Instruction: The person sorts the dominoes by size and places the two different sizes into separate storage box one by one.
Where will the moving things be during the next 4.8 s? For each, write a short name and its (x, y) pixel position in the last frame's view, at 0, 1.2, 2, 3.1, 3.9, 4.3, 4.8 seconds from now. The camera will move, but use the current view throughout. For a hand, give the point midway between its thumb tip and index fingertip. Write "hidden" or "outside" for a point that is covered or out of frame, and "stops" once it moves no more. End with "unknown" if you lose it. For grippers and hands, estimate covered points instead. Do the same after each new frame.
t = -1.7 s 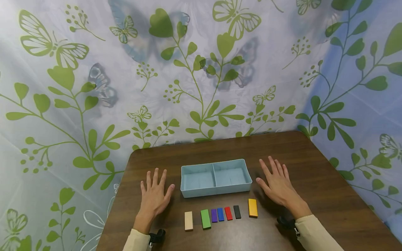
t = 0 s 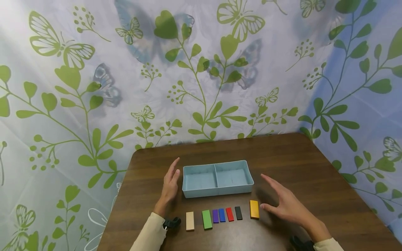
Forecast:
yellow domino: (254, 209) (254, 209) (255, 203) (248, 180) (231, 174) (226, 174) (222, 177)
left hand: (181, 165) (188, 171) stops
right hand: (264, 191) (258, 210) (260, 204) (252, 182) (235, 175) (230, 175) (225, 178)

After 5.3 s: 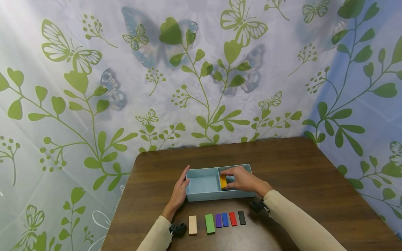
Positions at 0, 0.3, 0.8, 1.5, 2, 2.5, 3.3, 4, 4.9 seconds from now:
right hand: (225, 181) (225, 182) (225, 184) (226, 182) (230, 181) (236, 186) (234, 204) (224, 215) (214, 222)

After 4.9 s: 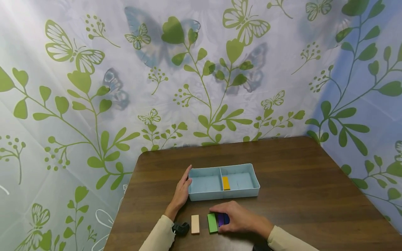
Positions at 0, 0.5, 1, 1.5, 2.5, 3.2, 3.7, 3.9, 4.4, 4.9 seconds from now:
green domino: (212, 223) (212, 223) (212, 221) (217, 209) (238, 181) (237, 179) (235, 180) (233, 181) stops
right hand: (217, 221) (215, 223) (215, 221) (221, 210) (241, 183) (240, 179) (237, 179) (236, 180) (234, 181) (233, 182)

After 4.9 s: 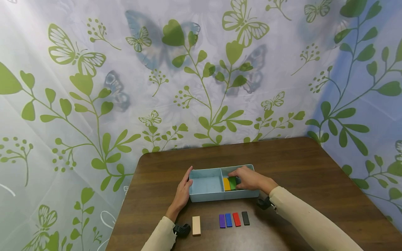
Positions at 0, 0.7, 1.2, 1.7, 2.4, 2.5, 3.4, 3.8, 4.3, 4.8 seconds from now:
right hand: (234, 183) (234, 184) (232, 180) (225, 185) (214, 203) (214, 205) (205, 220) (201, 224) stops

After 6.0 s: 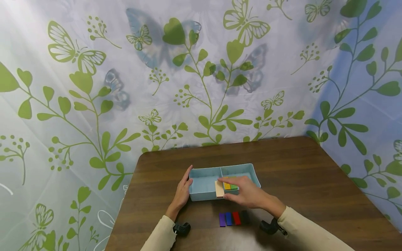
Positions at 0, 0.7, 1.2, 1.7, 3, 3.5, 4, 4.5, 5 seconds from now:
beige wooden domino: (219, 189) (238, 176) (241, 176) (241, 177) (239, 182) stops
right hand: (223, 190) (241, 177) (245, 176) (244, 177) (241, 181) (241, 183) (239, 178) (243, 170) (251, 162)

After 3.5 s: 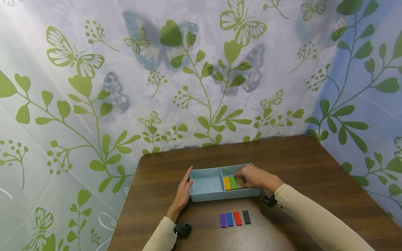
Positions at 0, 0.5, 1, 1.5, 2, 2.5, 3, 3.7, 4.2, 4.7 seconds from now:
left hand: (195, 174) (193, 171) (187, 171) (192, 181) (207, 202) (218, 213) (223, 216) (226, 219) stops
right hand: (241, 183) (239, 178) (243, 170) (251, 162) (256, 161) (255, 165) stops

